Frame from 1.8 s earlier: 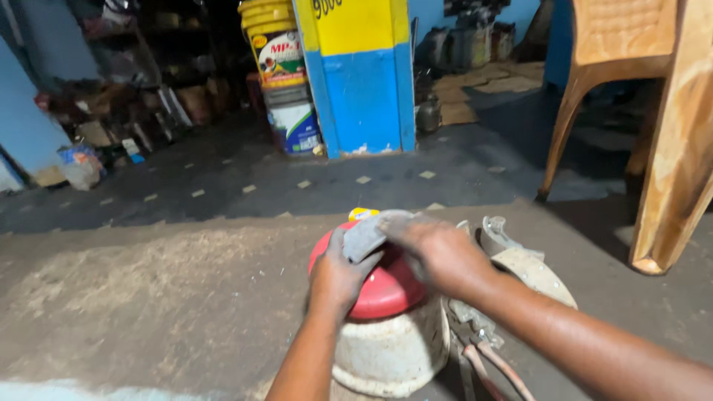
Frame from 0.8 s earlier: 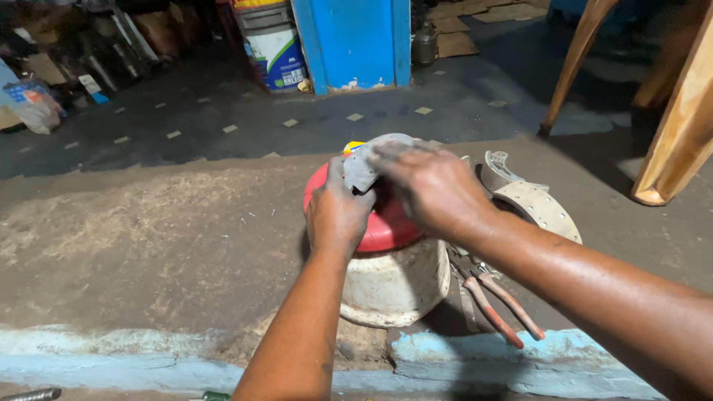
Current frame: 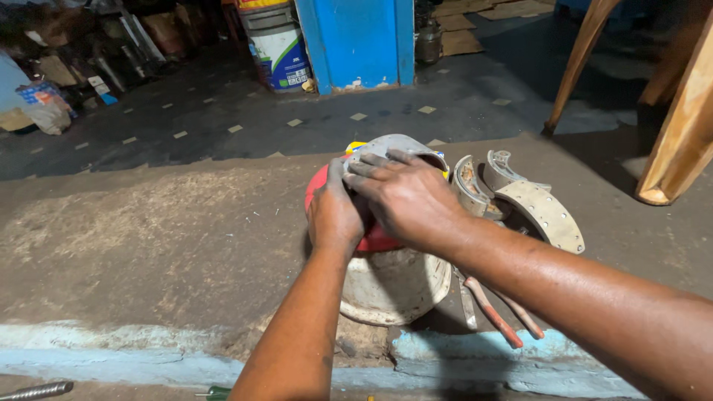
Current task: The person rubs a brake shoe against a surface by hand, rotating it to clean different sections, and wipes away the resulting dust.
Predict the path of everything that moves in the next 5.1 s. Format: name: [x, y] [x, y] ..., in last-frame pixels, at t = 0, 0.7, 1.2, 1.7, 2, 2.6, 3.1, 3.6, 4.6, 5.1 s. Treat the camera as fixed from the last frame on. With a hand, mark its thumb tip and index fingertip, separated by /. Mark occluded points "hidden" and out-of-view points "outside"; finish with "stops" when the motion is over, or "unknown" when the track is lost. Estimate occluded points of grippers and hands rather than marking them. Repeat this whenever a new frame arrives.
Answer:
curved grey metal brake shoe: [390, 148] [373, 155] [377, 150] [369, 154] [380, 146] [377, 152] [379, 149] [371, 158] [369, 152] [372, 151]
right hand: [372, 198]/[350, 176] [410, 177]/[392, 149] [389, 192]/[369, 169] [402, 177]/[376, 148] [377, 199]/[354, 177] [438, 169]/[426, 149] [433, 166]/[422, 141] [405, 174]/[387, 150] [392, 135]/[376, 128] [410, 141]/[394, 132]

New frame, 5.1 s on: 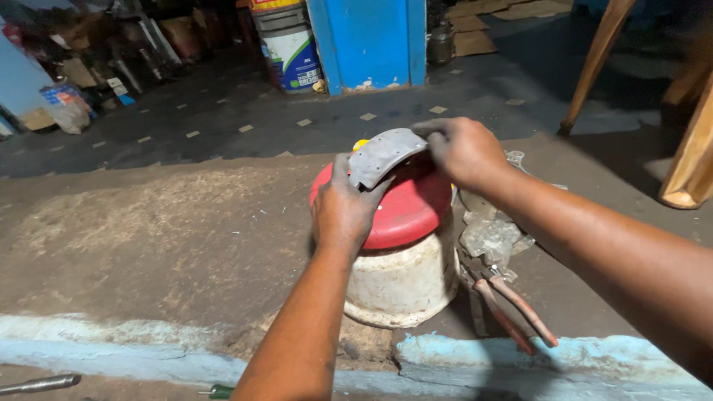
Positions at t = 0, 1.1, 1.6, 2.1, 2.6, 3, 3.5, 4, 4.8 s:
right hand: [428, 140]/[412, 130] [436, 162]/[417, 139] [447, 160]/[426, 139] [460, 170]/[447, 150] [434, 169]/[414, 143] [453, 160]/[436, 141] [439, 167]/[416, 140] [436, 172]/[409, 142] [420, 169]/[391, 154]

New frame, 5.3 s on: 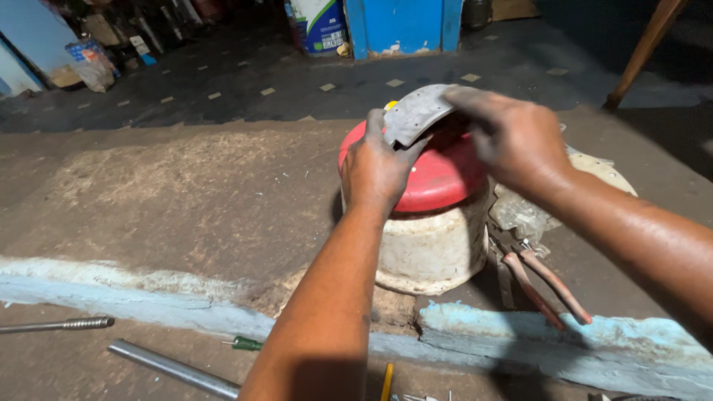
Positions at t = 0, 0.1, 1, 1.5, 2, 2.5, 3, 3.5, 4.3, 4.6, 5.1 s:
left hand: [430, 139]/[383, 117] [428, 139]/[384, 118] [426, 140]/[380, 121] [432, 139]/[388, 116] [425, 139]/[382, 121] [420, 147]/[383, 119] [415, 144]/[379, 119] [412, 147]/[380, 119] [426, 137]/[380, 120] stops
right hand: [475, 123]/[451, 96] [487, 114]/[471, 90] [493, 113]/[476, 94] [497, 119]/[477, 99] [497, 111]/[477, 93] [449, 142]/[426, 115] [450, 143]/[420, 116] [450, 137]/[419, 118] [482, 101]/[467, 88] [468, 88]/[456, 88] [459, 75]/[440, 76]

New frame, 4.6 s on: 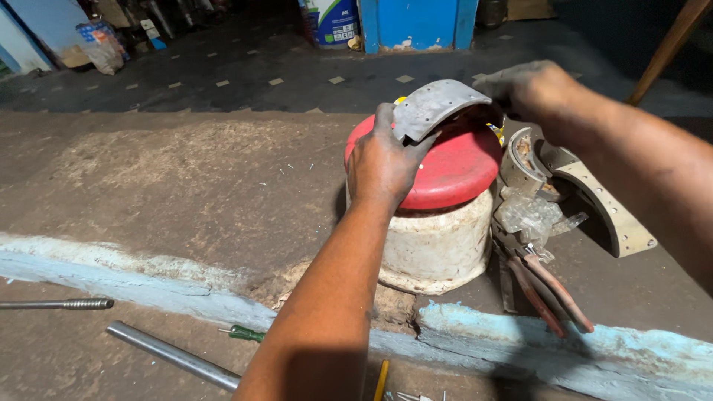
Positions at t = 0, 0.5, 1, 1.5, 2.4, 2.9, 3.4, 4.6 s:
left hand: [437, 135]/[392, 115] [435, 134]/[394, 113] [431, 136]/[393, 116] [427, 140]/[399, 111] [413, 138]/[393, 111] [413, 141]/[391, 112] [421, 137]/[397, 114] [428, 133]/[391, 111]
right hand: [484, 84]/[472, 84] [476, 71]/[456, 71] [462, 101]/[442, 86] [454, 132]/[429, 104] [458, 143]/[424, 108] [451, 139]/[423, 109] [460, 143]/[429, 112] [491, 107]/[478, 87]

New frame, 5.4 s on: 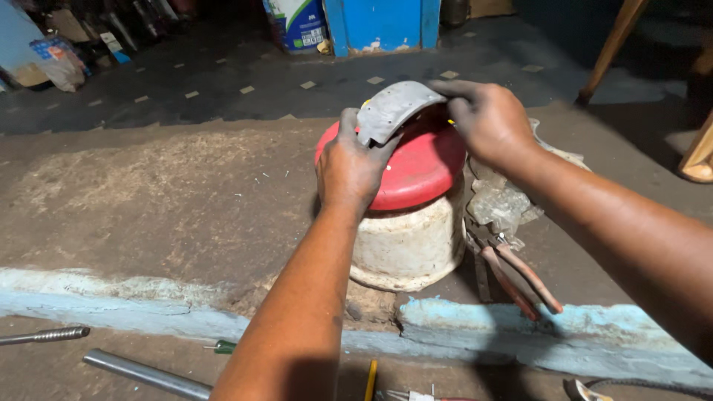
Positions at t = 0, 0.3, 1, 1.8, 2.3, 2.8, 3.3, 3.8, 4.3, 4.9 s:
curved grey metal brake shoe: [400, 104] [400, 102] [404, 105] [398, 101] [394, 102] [394, 111] [388, 119] [396, 121] [399, 120] [398, 114]
small dark piece of sandpaper: hidden hidden hidden hidden hidden hidden [383, 123] [395, 91] [377, 93] [367, 118]
left hand: [399, 135]/[356, 114] [387, 139]/[358, 118] [402, 137]/[360, 117] [396, 138]/[363, 116] [396, 139]/[359, 117] [400, 140]/[362, 119] [385, 143]/[364, 112] [411, 134]/[368, 106] [374, 92]/[372, 98] [370, 119]/[364, 113]
right hand: [450, 104]/[432, 82] [408, 146]/[379, 125] [466, 109]/[448, 89] [428, 131]/[394, 102] [426, 130]/[397, 103] [432, 96]/[411, 83] [406, 110]/[386, 95] [404, 83]/[381, 73] [385, 93]/[381, 66] [395, 148]/[411, 93]

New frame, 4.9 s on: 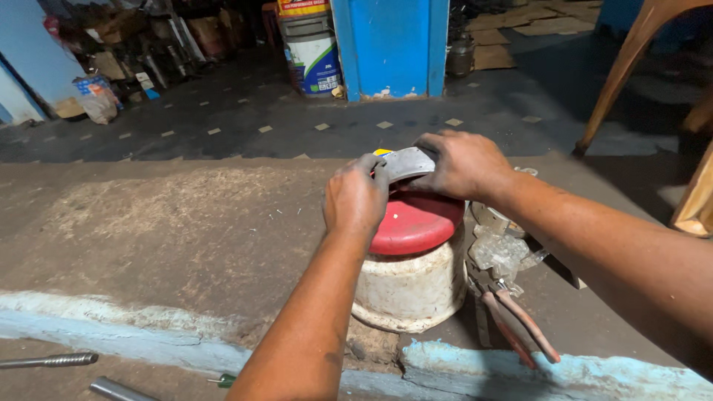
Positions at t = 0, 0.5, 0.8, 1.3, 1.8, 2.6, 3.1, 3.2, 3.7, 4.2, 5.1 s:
curved grey metal brake shoe: [408, 163] [415, 159] [418, 160] [410, 160] [408, 155] [387, 157] [392, 155] [392, 154] [390, 159] [396, 156] [405, 155]
left hand: [382, 166]/[377, 161] [399, 176]/[395, 160] [396, 165]/[395, 159] [382, 162]/[383, 150] [376, 158]/[369, 145] [350, 167]/[347, 162] [373, 170]/[375, 163] [361, 170]/[367, 162] [351, 162]/[358, 159] [370, 155]/[368, 156] [403, 158]/[382, 158]
right hand: [404, 193]/[419, 144] [411, 186]/[432, 154] [411, 182]/[431, 150] [402, 183]/[411, 137] [409, 181]/[424, 151] [397, 178]/[401, 148] [398, 179]/[404, 150] [398, 177]/[404, 149] [397, 179]/[406, 150] [400, 176]/[405, 151] [402, 170]/[406, 148]

